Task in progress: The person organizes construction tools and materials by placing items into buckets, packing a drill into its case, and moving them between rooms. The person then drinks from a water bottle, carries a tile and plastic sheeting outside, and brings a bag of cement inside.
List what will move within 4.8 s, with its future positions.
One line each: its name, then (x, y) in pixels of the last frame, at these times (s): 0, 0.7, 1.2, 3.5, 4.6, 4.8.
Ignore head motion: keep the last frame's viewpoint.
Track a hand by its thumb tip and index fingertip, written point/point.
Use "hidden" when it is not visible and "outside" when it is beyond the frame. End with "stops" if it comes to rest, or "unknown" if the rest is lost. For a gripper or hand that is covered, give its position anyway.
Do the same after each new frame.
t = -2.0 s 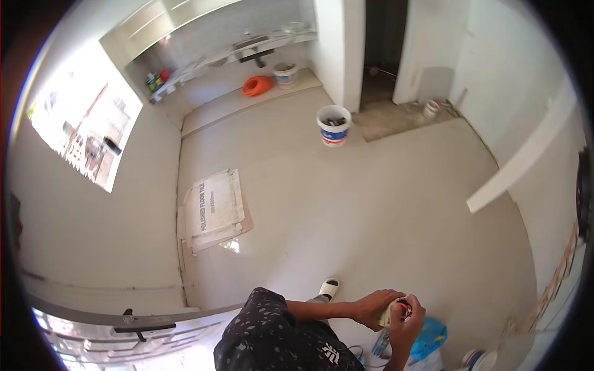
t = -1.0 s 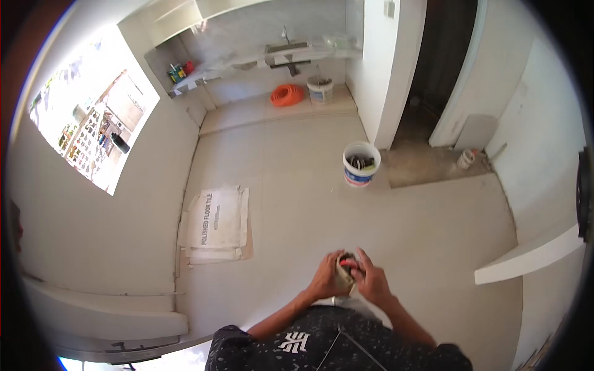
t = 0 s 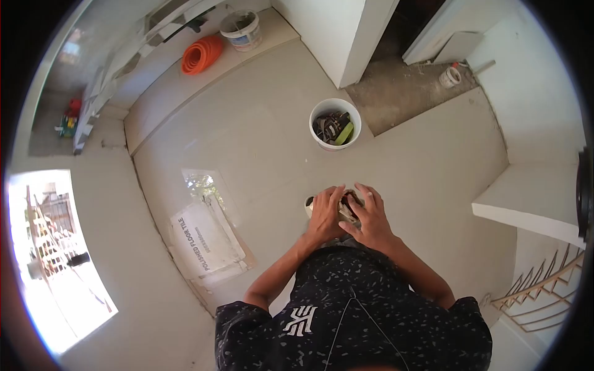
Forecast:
pale yellow tool box: (350, 207) (364, 111) (351, 121) hidden (338, 108) (338, 108)
clear plastic bag with green print: outside outside outside outside outside (299, 17)
left hand: (351, 219)/(342, 186) (338, 125)/(333, 112) (336, 127)/(333, 110) outside outside (292, 2)/(292, 2)
right hand: (345, 222)/(355, 196) (367, 123)/(376, 115) (350, 130)/(361, 128) (312, 44)/(313, 46) (239, 90)/(242, 98) (230, 120)/(230, 128)

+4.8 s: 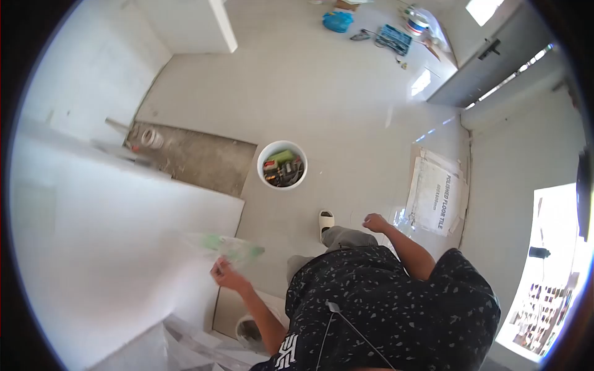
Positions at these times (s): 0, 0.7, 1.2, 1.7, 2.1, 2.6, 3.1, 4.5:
clear plastic bag with green print: (227, 248) (286, 153) hidden hidden hidden hidden hidden (288, 157)
yellow-handled pliers: (402, 64) (402, 64) (402, 64) (402, 64) (402, 64) (402, 64) (403, 67) (328, 58)
left hand: (221, 259)/(220, 261) (278, 152)/(270, 158) (320, 127)/(318, 129) (360, 79)/(358, 83) (375, 41)/(372, 44) (390, 44)/(385, 47) (395, 35)/(391, 37) (397, 46)/(396, 48)
right hand: (362, 224)/(365, 220) (395, 221)/(396, 223) (405, 166)/(407, 173) (415, 80)/(416, 84) (431, 74)/(431, 78) (407, 61)/(409, 65) (399, 69)/(403, 72) (328, 70)/(326, 67)

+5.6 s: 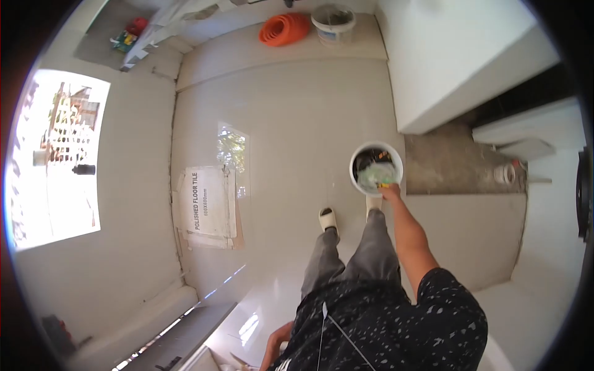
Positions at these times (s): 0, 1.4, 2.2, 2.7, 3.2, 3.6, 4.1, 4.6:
white bucket of tools: (376, 169) hidden (376, 143) (321, 113) (261, 71) (224, 58) (219, 51) (226, 47)
yellow-handled pliers: (383, 185) (366, 137) (366, 137) (366, 137) (366, 137) (366, 137) (366, 137) hidden

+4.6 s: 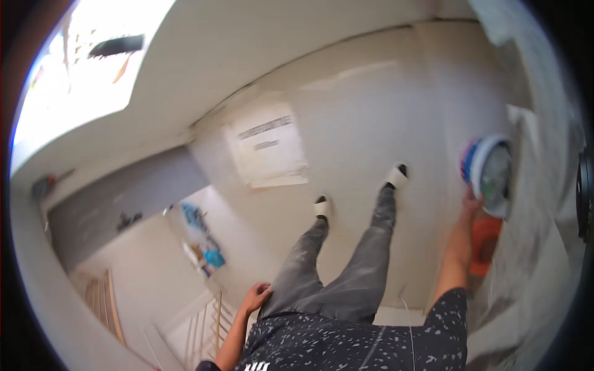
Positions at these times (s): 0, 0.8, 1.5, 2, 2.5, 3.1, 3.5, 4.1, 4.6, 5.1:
white bucket of tools: (488, 173) (454, 182) stops
left hand: (270, 289)/(269, 284) (300, 298)/(301, 293) (317, 303)/(320, 301) (264, 302)/(266, 300) (235, 279)/(237, 279) (194, 256)/(196, 256) (202, 238)/(203, 237) (202, 230)/(205, 229) (208, 241)/(208, 241) (214, 238)/(211, 240)
right hand: (481, 190)/(476, 184) (392, 180)/(397, 174) (281, 237)/(286, 234) (215, 264)/(214, 263) (205, 230)/(206, 229) (188, 227)/(190, 226) (203, 217)/(203, 213) (206, 224)/(208, 222) (205, 234)/(206, 233) (193, 211)/(192, 210)

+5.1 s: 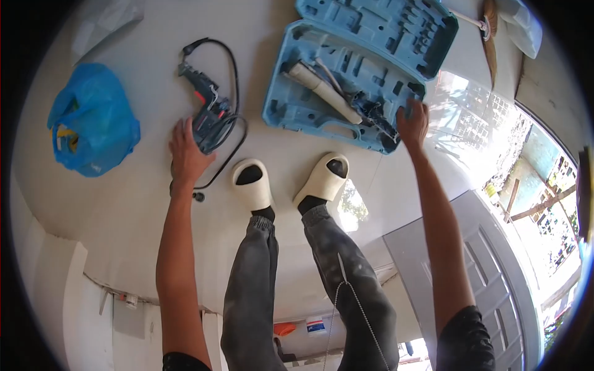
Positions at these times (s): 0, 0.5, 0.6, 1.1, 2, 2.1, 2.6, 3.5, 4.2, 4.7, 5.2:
corded power drill: (206, 119) (207, 116) (208, 118) (202, 126) (202, 126) (202, 126) (202, 126) (195, 166) outside outside (304, 362)
blue Bosch tool case: (357, 67) (357, 67) (361, 68) (368, 57) (350, 96) (343, 97) (335, 92) (337, 162) outside outside outside
left hand: (211, 151)/(190, 117) (210, 149)/(195, 116) (211, 148)/(194, 115) (217, 149)/(192, 119) (307, 136)/(298, 126) (277, 149)/(276, 143) (212, 173)/(175, 144) (195, 213)/(161, 193) outside outside outside
right hand: (400, 110)/(408, 99) (427, 69)/(441, 74) (433, 59)/(447, 58) (445, 6)/outside (387, 161)/(384, 153) (365, 160)/(363, 149) (316, 139)/(325, 138) (350, 175)/(377, 167) outside/(413, 368) outside outside

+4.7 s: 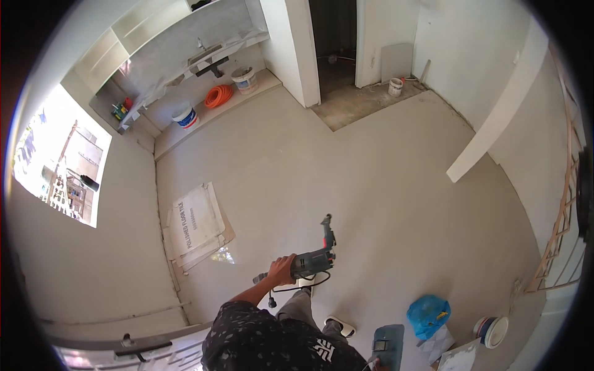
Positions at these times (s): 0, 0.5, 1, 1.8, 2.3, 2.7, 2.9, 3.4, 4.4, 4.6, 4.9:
corded power drill: (311, 262) (272, 235) (275, 182) (323, 96) (336, 75) (330, 65) (330, 61) (337, 50) (328, 46) (327, 48) (323, 59)
blue Bosch tool case: (388, 348) (381, 294) (395, 183) (378, 60) (351, 45) (326, 39) (325, 42) (316, 46) stops
left hand: (294, 281)/(297, 257) (262, 254)/(255, 232) (276, 189)/(261, 172) (326, 93)/(315, 86) (340, 66)/(329, 63) (332, 55)/(321, 55) (332, 49)/(321, 50) (337, 37)/(328, 41) (326, 41)/(317, 40) (324, 46)/(317, 42) (320, 55)/(317, 52)
right hand: (380, 352)/(383, 363) (378, 298)/(386, 312) (389, 186)/(401, 198) (376, 66)/(387, 71) (348, 49)/(356, 53) (324, 44)/(332, 48) (322, 49)/(329, 52) (315, 53)/(321, 55) (334, 50)/(333, 52) (338, 45)/(339, 51) (337, 49)/(338, 57)

